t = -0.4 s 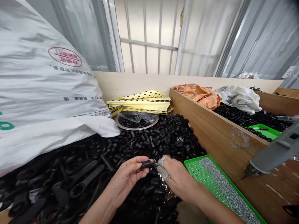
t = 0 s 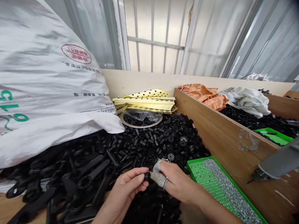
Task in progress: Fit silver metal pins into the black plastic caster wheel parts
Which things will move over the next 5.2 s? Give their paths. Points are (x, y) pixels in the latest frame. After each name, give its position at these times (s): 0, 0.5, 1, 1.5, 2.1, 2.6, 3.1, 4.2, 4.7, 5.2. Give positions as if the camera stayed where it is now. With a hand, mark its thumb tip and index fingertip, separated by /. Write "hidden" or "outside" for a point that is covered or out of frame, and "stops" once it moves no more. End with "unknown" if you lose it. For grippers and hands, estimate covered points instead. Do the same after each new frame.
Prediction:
black plastic caster part: (147, 177) (138, 176) (145, 175) (152, 179) (155, 189) (156, 190) (159, 195) (158, 213) (154, 186) hidden
left hand: (147, 174)/(147, 169) (138, 176)/(136, 169) (146, 175)/(144, 168) (151, 177)/(151, 172) (153, 188)/(157, 181) (154, 196)/(161, 187) (159, 199)/(164, 190) (154, 215)/(163, 213) (141, 185)/(147, 186) (141, 185)/(147, 186)
right hand: (158, 171)/(158, 175) (154, 157)/(153, 154) (155, 159)/(153, 154) (166, 181)/(164, 186) (162, 183)/(163, 203) (166, 198)/(159, 189) (171, 208)/(167, 210) (170, 216)/(161, 215) (178, 190)/(174, 196) (157, 161)/(154, 159)

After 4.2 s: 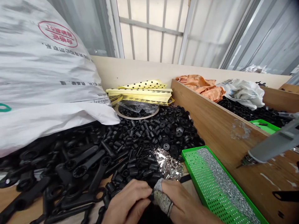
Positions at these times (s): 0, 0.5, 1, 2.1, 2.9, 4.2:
black plastic caster part: (151, 196) (148, 173) hidden hidden hidden hidden
black plastic caster part: hidden hidden hidden hidden (138, 144) (153, 167)
left hand: (147, 198)/(155, 197) (136, 173)/(141, 173) (136, 172)/(141, 173) (134, 146)/(138, 141) (137, 144)/(139, 146) (152, 169)/(155, 168)
right hand: (163, 199)/(154, 198) (171, 176)/(167, 181) (152, 150)/(149, 149) (154, 147)/(153, 148) (170, 152)/(166, 152) (167, 172)/(161, 175)

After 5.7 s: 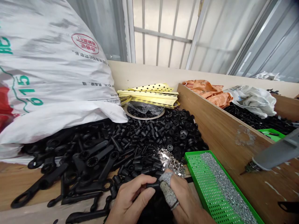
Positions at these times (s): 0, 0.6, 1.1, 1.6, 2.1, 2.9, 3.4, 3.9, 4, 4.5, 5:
black plastic caster part: (155, 186) (156, 194) (150, 170) hidden hidden hidden hidden hidden hidden hidden hidden
black plastic caster part: hidden hidden hidden hidden (142, 170) (151, 193) (153, 195) (149, 177) (147, 169) hidden hidden
left hand: (152, 187)/(157, 183) (154, 198)/(162, 191) (141, 169)/(146, 162) (138, 153)/(141, 154) (142, 173)/(148, 168) (151, 196)/(158, 192) (149, 200)/(157, 192) (141, 179)/(149, 173) (134, 163)/(139, 159) (134, 156)/(138, 156) (133, 158)/(139, 157)
right hand: (167, 193)/(158, 183) (165, 194)/(158, 186) (163, 171)/(160, 180) (160, 171)/(156, 174) (162, 173)/(154, 177) (166, 200)/(161, 204) (166, 205)/(160, 204) (167, 183)/(161, 189) (165, 174)/(160, 179) (156, 166)/(151, 168) (164, 166)/(158, 168)

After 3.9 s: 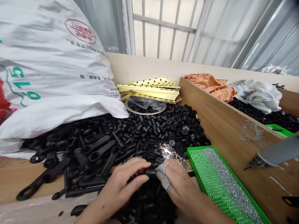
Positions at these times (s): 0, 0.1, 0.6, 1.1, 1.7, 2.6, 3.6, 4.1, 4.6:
black plastic caster part: (151, 172) (149, 164) hidden hidden hidden hidden hidden hidden hidden
black plastic caster part: hidden hidden hidden (139, 153) (149, 162) (156, 178) (157, 185) (159, 187) (164, 188)
left hand: (144, 174)/(151, 168) (136, 158)/(141, 154) (136, 152)/(140, 152) (135, 153)/(141, 152) (145, 164)/(154, 162) (156, 180)/(162, 176) (160, 184)/(163, 180) (159, 191)/(166, 184) (163, 190)/(171, 187)
right hand: (170, 178)/(164, 184) (167, 169)/(163, 174) (159, 161)/(153, 163) (167, 161)/(161, 163) (171, 168)/(165, 173) (177, 189)/(165, 188) (173, 198)/(169, 203) (172, 196)/(168, 201) (177, 198)/(174, 203)

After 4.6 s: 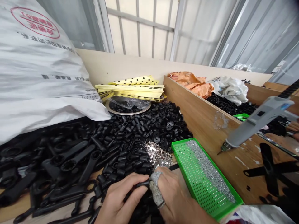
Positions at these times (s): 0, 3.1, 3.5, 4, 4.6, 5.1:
black plastic caster part: (144, 184) (146, 188) (147, 192) (147, 188) (130, 156) hidden
left hand: (143, 186)/(150, 181) (146, 190)/(150, 185) (146, 194)/(153, 188) (147, 191)/(153, 185) (124, 157)/(129, 155) (119, 149)/(125, 148)
right hand: (156, 191)/(154, 196) (157, 198)/(154, 200) (158, 193)/(152, 194) (160, 188)/(157, 198) (155, 169)/(153, 174) (161, 170)/(155, 175)

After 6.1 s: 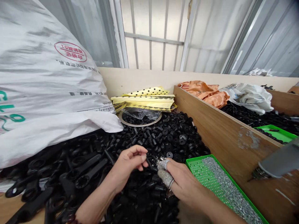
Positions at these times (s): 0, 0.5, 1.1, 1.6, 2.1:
black plastic stem: (149, 163) (160, 169) (164, 175) (166, 173) (164, 175)
left hand: (146, 155)/(147, 154) (158, 169)/(159, 168) (158, 172)/(160, 173) (137, 153)/(142, 152) (161, 177)/(165, 172)
right hand: (167, 174)/(164, 180) (171, 173)/(167, 179) (174, 179)/(170, 184) (175, 176)/(177, 184) (169, 180)/(169, 190)

